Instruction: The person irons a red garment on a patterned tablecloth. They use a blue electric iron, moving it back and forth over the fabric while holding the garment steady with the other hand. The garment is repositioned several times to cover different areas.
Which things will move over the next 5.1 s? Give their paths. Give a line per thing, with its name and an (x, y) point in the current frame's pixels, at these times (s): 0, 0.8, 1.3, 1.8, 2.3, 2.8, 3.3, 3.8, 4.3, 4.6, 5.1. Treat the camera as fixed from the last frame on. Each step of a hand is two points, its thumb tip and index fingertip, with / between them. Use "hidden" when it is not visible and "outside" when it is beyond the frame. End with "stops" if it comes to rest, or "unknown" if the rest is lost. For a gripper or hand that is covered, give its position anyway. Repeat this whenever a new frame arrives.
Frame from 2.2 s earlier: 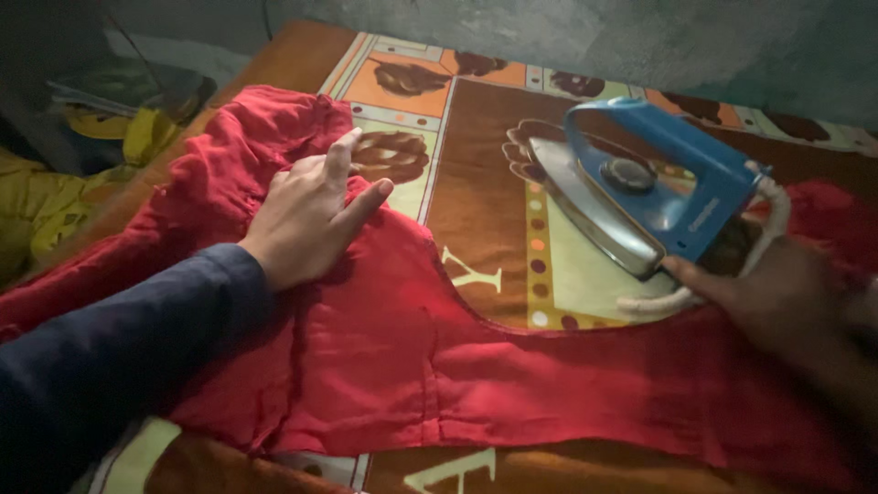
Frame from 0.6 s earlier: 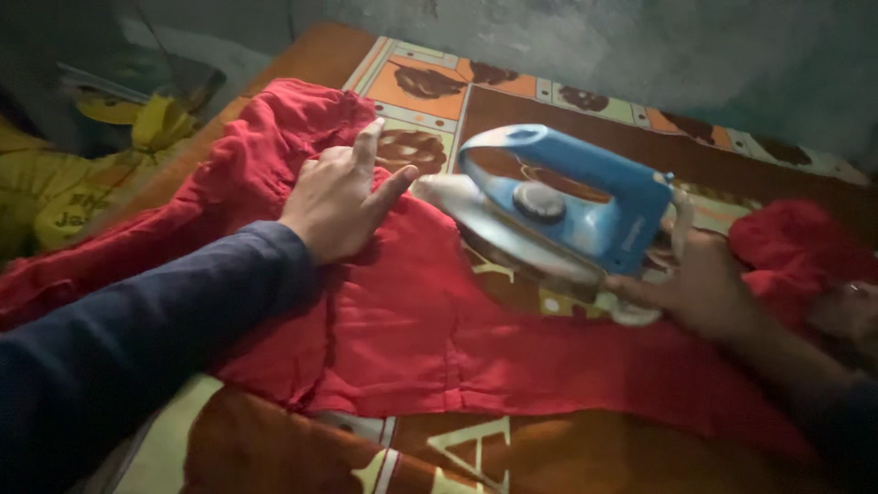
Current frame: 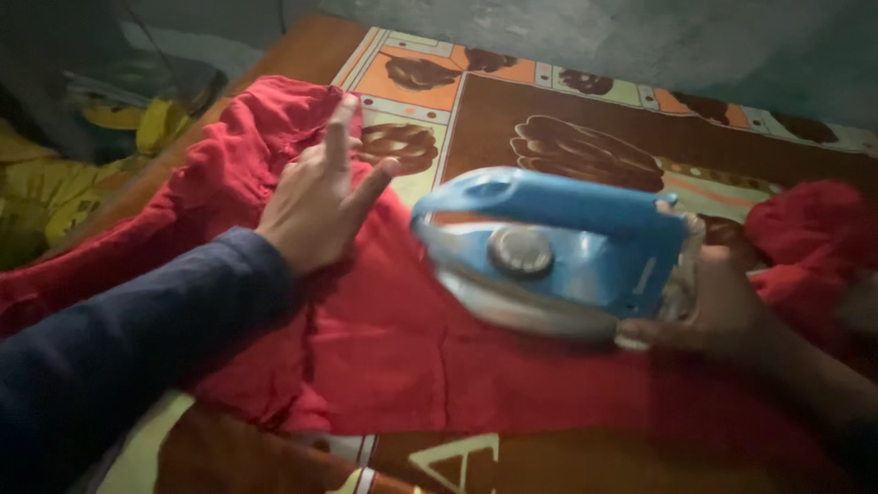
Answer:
blue electric iron: (546, 257) (560, 229) (552, 249) (589, 195) (584, 221) (590, 202) (644, 168) (625, 173) (580, 215) (635, 179) (645, 171)
left hand: (392, 169)/(344, 95) (388, 165)/(336, 93) (384, 161)/(379, 131) (391, 188)/(375, 188) (384, 159)/(367, 186) (391, 164)/(363, 145) (384, 163)/(353, 116) stops
right hand: (632, 334)/(636, 263) (628, 294)/(652, 250) (624, 329)/(647, 255) (649, 282)/(685, 255) (645, 286)/(685, 212) (632, 290)/(660, 240) (660, 238)/(680, 217) (660, 251)/(677, 239) (644, 295)/(678, 250) (663, 258)/(688, 253) (664, 253)/(690, 258)

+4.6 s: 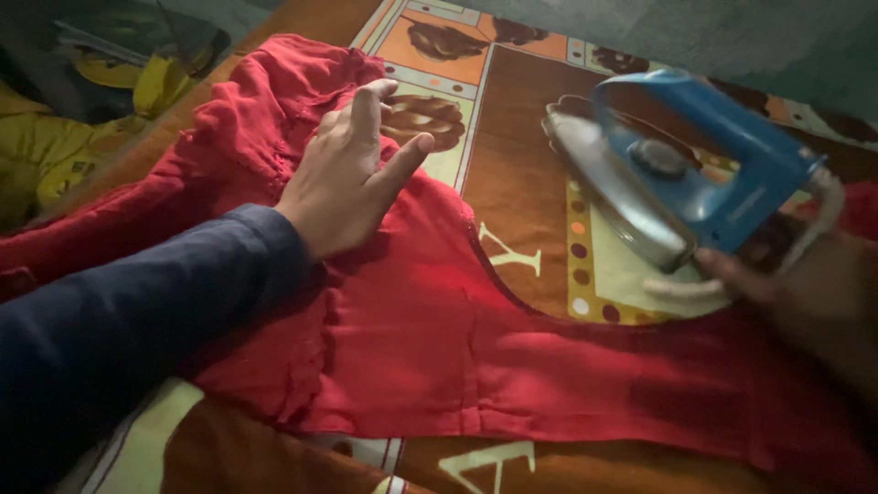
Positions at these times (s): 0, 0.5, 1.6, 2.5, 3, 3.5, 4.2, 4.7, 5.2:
blue electric iron: (679, 172) (691, 164) (655, 177) (602, 217) (621, 178) (598, 166) (606, 109) (633, 229) (603, 121)
left hand: (428, 144)/(389, 86) (424, 141)/(388, 83) (421, 137)/(388, 83) (414, 133)/(382, 81) (413, 141)/(385, 100) (409, 132)/(402, 99) (408, 128)/(393, 108) (406, 128)/(389, 102) (423, 143)/(409, 106)
right hand: (704, 259)/(731, 255) (705, 254)/(731, 260) (696, 259)/(714, 242) (676, 312)/(696, 276) (700, 219)/(801, 84) (589, 135)/(618, 102) (617, 65)/(620, 40) (648, 182)/(670, 185) (600, 104)/(625, 76)

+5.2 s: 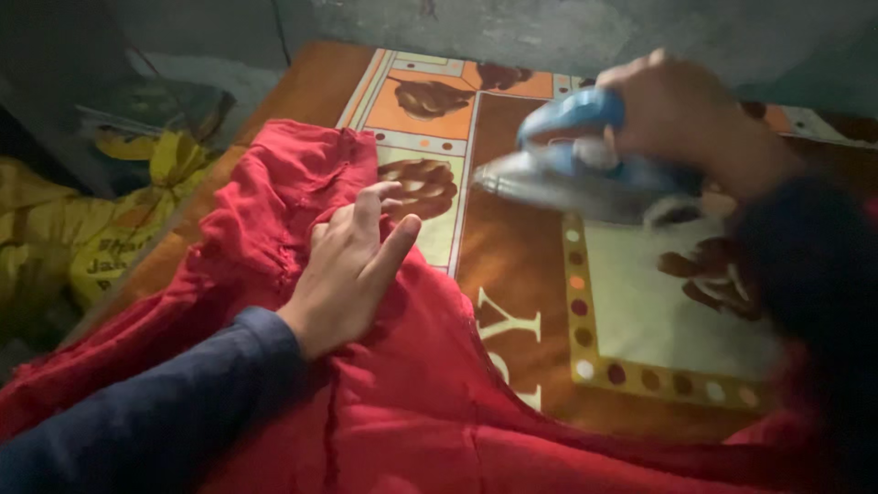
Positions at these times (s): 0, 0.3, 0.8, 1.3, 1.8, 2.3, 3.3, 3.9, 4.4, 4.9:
blue electric iron: (593, 165) (626, 386) (541, 114) (595, 332) (502, 116) (607, 294) (650, 209) (663, 355) (596, 121) (657, 314)
red garment: (391, 377) (387, 382) (379, 370) (374, 370) (369, 365) (367, 364) (384, 364) (388, 375) (382, 362) (393, 366)
left hand: (411, 228)/(397, 186) (413, 238)/(401, 188) (407, 245)/(415, 197) (414, 222)/(379, 172) (407, 221)/(375, 182) (411, 218)/(381, 185) stops
right hand: (586, 150)/(609, 119) (647, 349)/(669, 322) (552, 83)/(554, 65) (622, 313)/(630, 277) (513, 84)/(518, 69) (618, 235)/(630, 224) (666, 168)/(676, 144) (668, 261)/(679, 231) (604, 88)/(622, 65) (698, 277)/(697, 240)

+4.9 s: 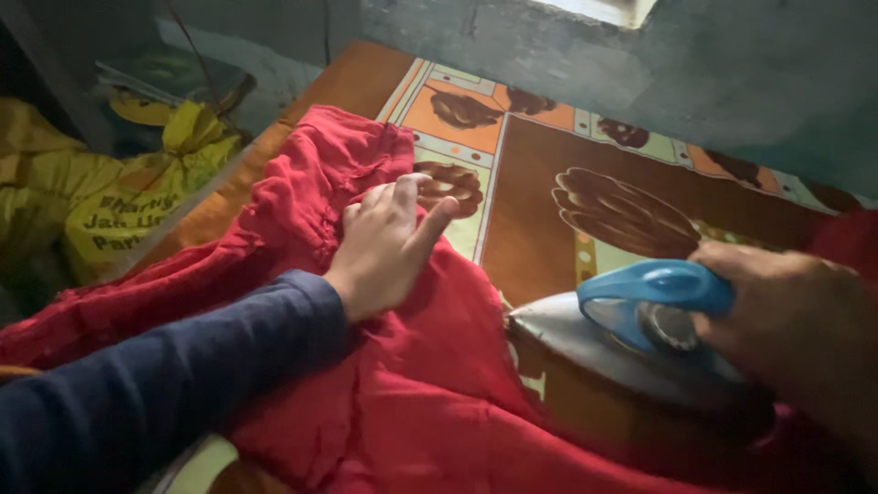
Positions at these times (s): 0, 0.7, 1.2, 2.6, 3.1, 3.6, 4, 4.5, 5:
blue electric iron: (652, 332) (700, 382) (717, 313) (698, 321) (668, 354) (705, 331) (758, 289) (714, 303) (679, 336)
left hand: (448, 209)/(423, 177) (469, 277)/(451, 225) (464, 261)/(445, 223) (460, 245)/(433, 179) (463, 252)/(432, 181) (462, 254)/(433, 182) (466, 252)/(438, 179) (468, 257)/(443, 188) (457, 243)/(433, 184)
right hand: (693, 303)/(695, 270) (735, 365)/(769, 279) (770, 319)/(792, 294) (767, 333)/(797, 289) (751, 369)/(769, 313) (762, 335)/(786, 309) (810, 297)/(812, 307) (777, 315)/(802, 286) (754, 352)/(773, 308)

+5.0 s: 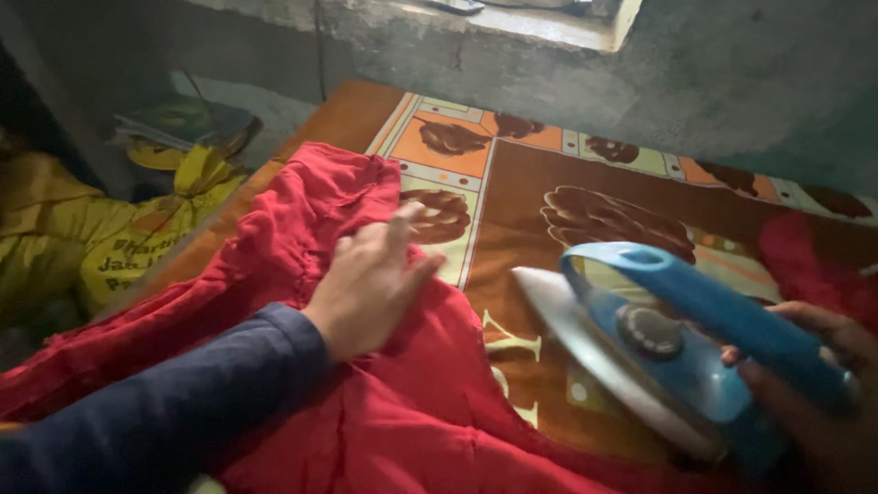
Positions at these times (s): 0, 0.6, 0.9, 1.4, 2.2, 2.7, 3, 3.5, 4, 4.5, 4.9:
blue electric iron: (672, 350) (708, 332) (691, 325) (686, 344) (678, 340) (684, 330) (672, 311) (634, 343) (682, 330) (702, 301) (639, 346)
left hand: (434, 265)/(411, 209) (404, 232)/(393, 191) (402, 231)/(392, 197) (423, 250)/(406, 204) (427, 253)/(410, 210) (430, 257)/(411, 205) (428, 257)/(407, 207) (429, 252)/(408, 206) (431, 254)/(409, 205) (431, 254)/(407, 206) (455, 280)/(432, 189)
right hand: (749, 363)/(765, 317) (778, 351)/(781, 332) (765, 338)/(773, 300) (774, 356)/(780, 319) (793, 357)/(788, 338) (780, 352)/(783, 323) (767, 319)/(785, 289) (741, 364)/(769, 316) (763, 337)/(763, 324) (790, 298)/(814, 278) (740, 354)/(763, 305)

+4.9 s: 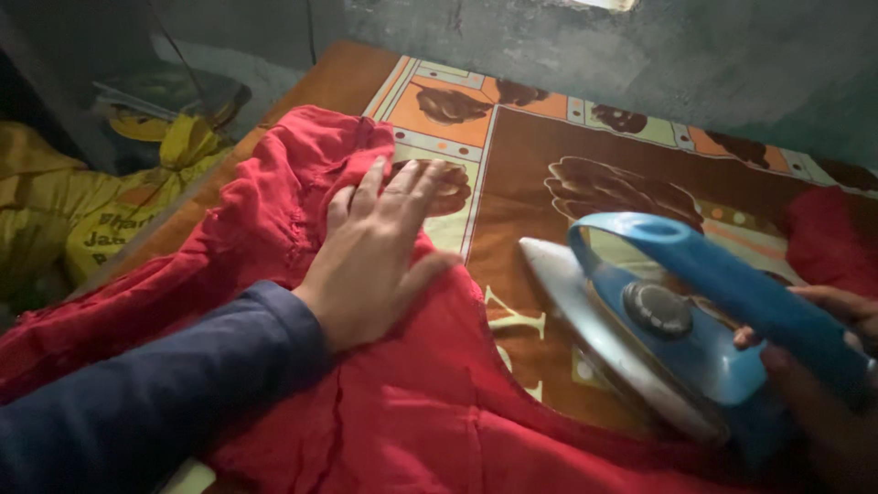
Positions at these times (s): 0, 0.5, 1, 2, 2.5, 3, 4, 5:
blue electric iron: (679, 329) (764, 274) (740, 271) (733, 276) (733, 276) (733, 276) (698, 318) (702, 321)
red garment: (398, 357) (387, 377) (388, 375) (392, 360) stops
left hand: (460, 256)/(435, 158) (478, 312)/(471, 222) (481, 337)/(491, 242) (458, 284)/(457, 279) (404, 198)/(429, 214) (432, 243)/(427, 251) (451, 262)/(429, 274) (446, 266)/(437, 270)
right hand: (761, 332)/(788, 281) (812, 284)/(821, 266) (788, 294)/(790, 277) unknown

